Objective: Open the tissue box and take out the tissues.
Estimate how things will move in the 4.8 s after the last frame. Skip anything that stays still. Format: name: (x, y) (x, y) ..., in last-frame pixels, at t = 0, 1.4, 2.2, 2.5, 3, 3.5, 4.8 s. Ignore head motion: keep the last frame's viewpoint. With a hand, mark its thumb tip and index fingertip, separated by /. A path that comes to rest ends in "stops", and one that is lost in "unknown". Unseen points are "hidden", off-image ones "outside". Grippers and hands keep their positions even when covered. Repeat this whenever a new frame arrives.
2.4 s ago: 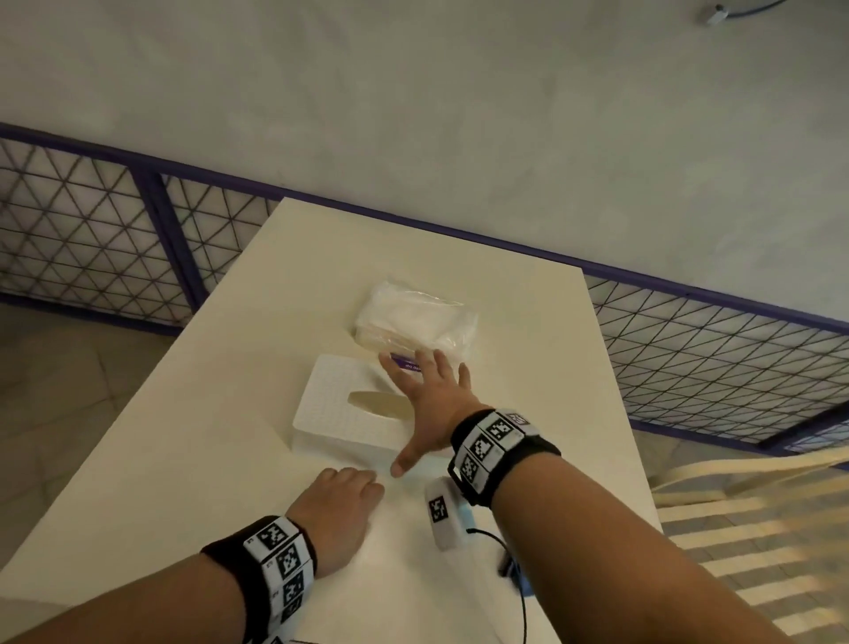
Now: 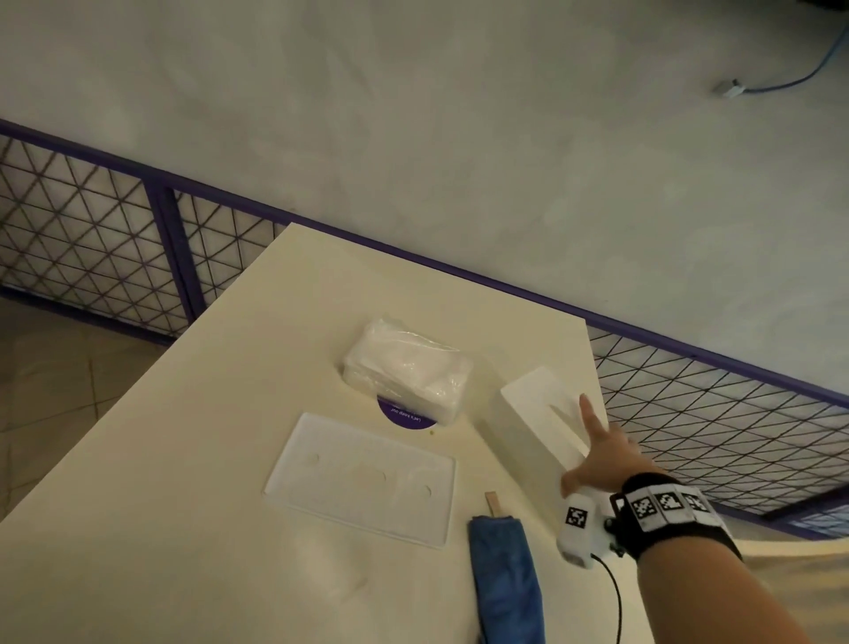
flat white tissue box base: (362, 478) (362, 478) (346, 485) (337, 470) (215, 499) stops
clear plastic tissue bag: (407, 370) hidden (167, 563) (152, 565) (154, 566) (157, 564) (169, 545)

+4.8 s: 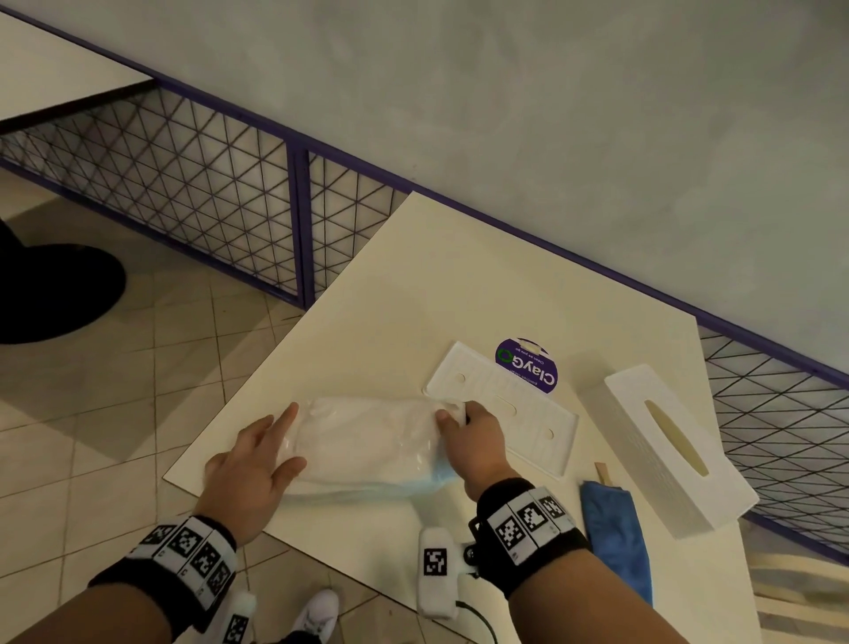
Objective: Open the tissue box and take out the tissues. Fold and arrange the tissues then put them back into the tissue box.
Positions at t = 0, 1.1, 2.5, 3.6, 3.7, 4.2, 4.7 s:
clear plastic tissue bag: (348, 449) (316, 430) stops
stack of white tissues: (378, 441) (544, 439) (570, 504) (532, 525) (532, 524) (547, 501) (533, 386)
left hand: (298, 451)/(288, 405) (419, 381)/(414, 356) (535, 477)/(520, 436) (468, 503)/(468, 495) (466, 500)/(474, 493) (494, 471)/(492, 449) (478, 366)/(468, 344)
right hand: (439, 409)/(446, 412) (602, 422)/(598, 408) (614, 503)/(611, 478) (560, 568)/(610, 483) (561, 568)/(584, 491) (578, 538)/(591, 512) (567, 411)/(591, 400)

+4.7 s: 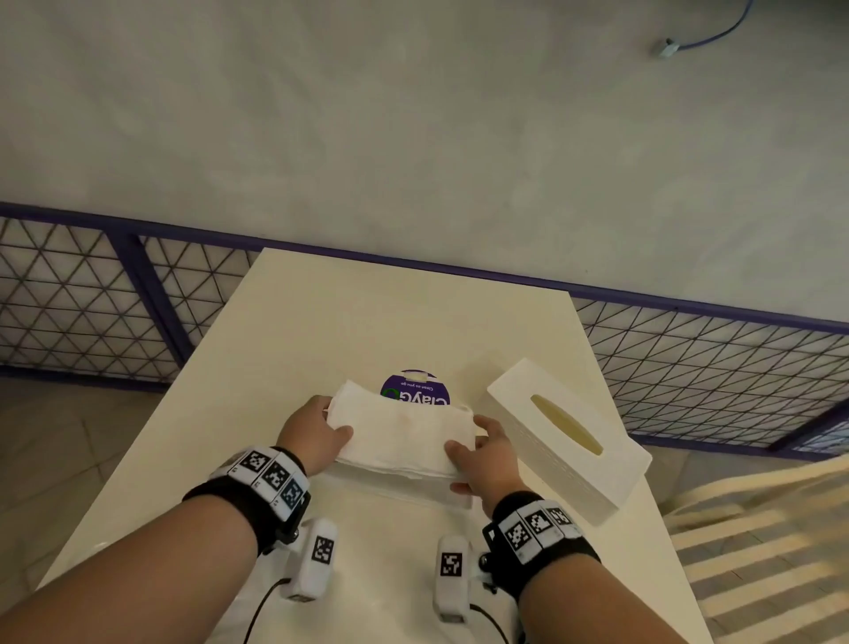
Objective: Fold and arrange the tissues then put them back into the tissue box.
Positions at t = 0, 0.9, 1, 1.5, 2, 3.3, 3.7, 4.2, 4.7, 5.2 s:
clear plastic tissue bag: (259, 571) (205, 576) (200, 573) (178, 594) (184, 589) (139, 608) (144, 611) (112, 630) stops
stack of white tissues: (402, 433) (382, 458) stops
stack of white tissues: hidden hidden hidden hidden (217, 565) (270, 536) (304, 534) (328, 538) (422, 529) (433, 539)
left hand: (346, 428)/(334, 404) (151, 566)/(157, 524) (151, 574)/(159, 526) (146, 582)/(150, 529) (143, 603)/(146, 540) (165, 622)/(126, 552) (200, 615)/(169, 542) (204, 641)/(219, 553) (313, 562)/(294, 472) (383, 567)/(363, 469)
right hand: (451, 442)/(475, 418) (265, 526)/(253, 493) (256, 535)/(258, 493) (253, 535)/(247, 528) (265, 510)/(273, 497) (326, 472)/(331, 488) (333, 501)/(356, 506) (360, 523)/(374, 507) (476, 525)/(475, 482) (475, 560)/(484, 509)

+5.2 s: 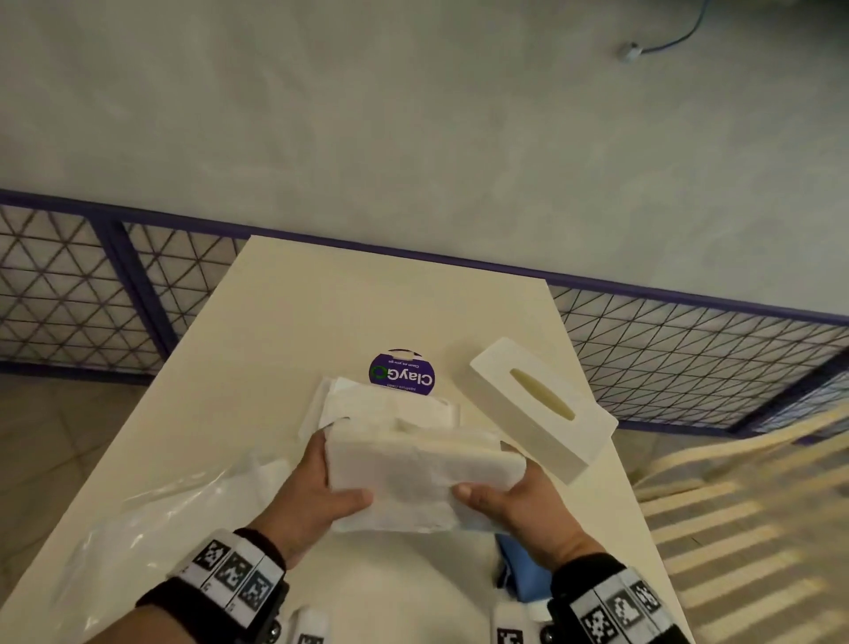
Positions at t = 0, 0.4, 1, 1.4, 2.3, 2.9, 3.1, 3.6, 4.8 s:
clear plastic tissue bag: (159, 538) (159, 538) (159, 538) (168, 534) (182, 527) (165, 545) (166, 547) (208, 544) (178, 545)
stack of white tissues: (422, 481) (407, 512) (404, 411) (391, 403) (383, 426) stops
stack of white tissues: hidden hidden hidden hidden (222, 527) (203, 538) (208, 539) (233, 538) (411, 433)
left hand: (378, 504)/(357, 427) (340, 528)/(359, 485) (352, 408)/(329, 378) (342, 405)/(322, 373) (178, 616)/(187, 560) (186, 639)/(194, 542) (186, 638)/(184, 553) (186, 633)/(181, 547) (348, 426)/(339, 400)
right hand: (460, 496)/(467, 457) (452, 554)/(455, 498) (455, 418)/(469, 398) (438, 404)/(457, 391) (255, 494)/(254, 465) (245, 513)/(263, 493) (241, 519)/(270, 483) (240, 522)/(265, 497) (474, 420)/(476, 404)

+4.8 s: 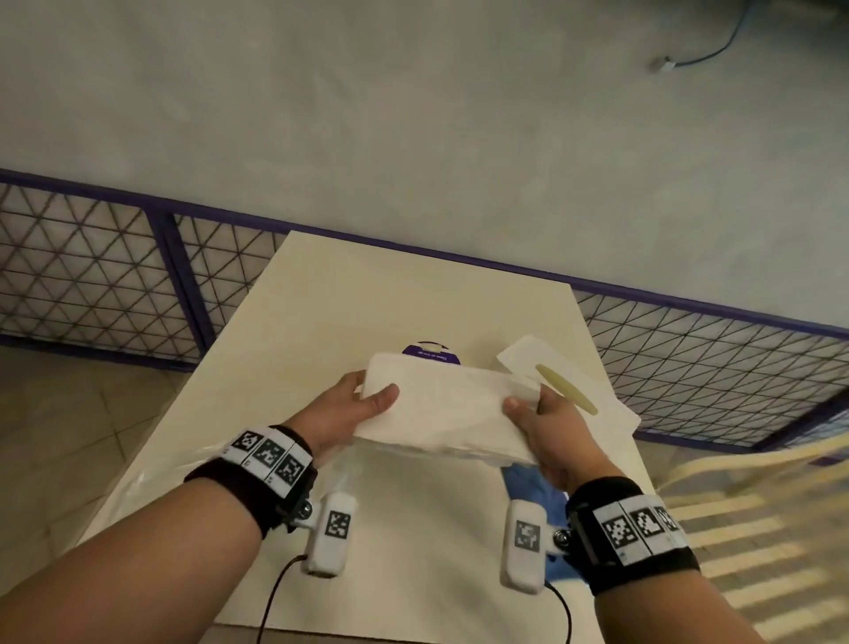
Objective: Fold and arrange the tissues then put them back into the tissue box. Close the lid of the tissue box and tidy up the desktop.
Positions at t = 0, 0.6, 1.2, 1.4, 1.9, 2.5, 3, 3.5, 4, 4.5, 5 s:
stack of white tissues: (447, 408) (431, 468) (434, 376) (430, 378) (422, 391) (422, 391) (422, 391) hidden hidden hidden hidden
left hand: (396, 391)/(380, 377) (377, 485)/(381, 461) (382, 367)/(368, 341) (381, 369)/(367, 346) (367, 394)/(365, 374) unknown
right hand: (506, 401)/(507, 387) (477, 488)/(478, 471) (479, 381)/(491, 374) (474, 384)/(489, 378) (516, 386)/(529, 361) unknown

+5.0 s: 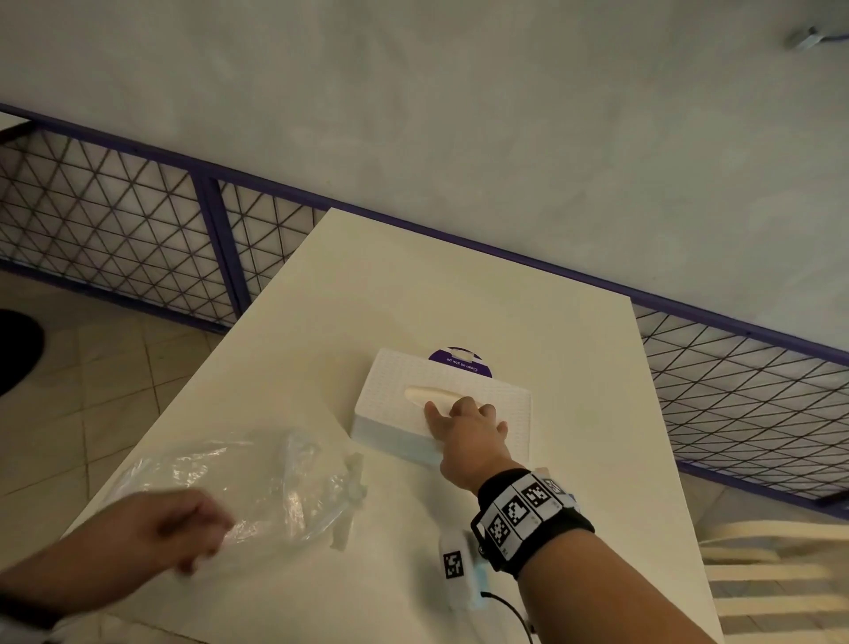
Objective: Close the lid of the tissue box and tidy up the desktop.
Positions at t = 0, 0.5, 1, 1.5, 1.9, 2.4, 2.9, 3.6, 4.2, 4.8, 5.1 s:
white tissue box cover: hidden (450, 413) (451, 404) (451, 406) (453, 410) (453, 414) (445, 414) (452, 410) (457, 391) (451, 379) (447, 393)

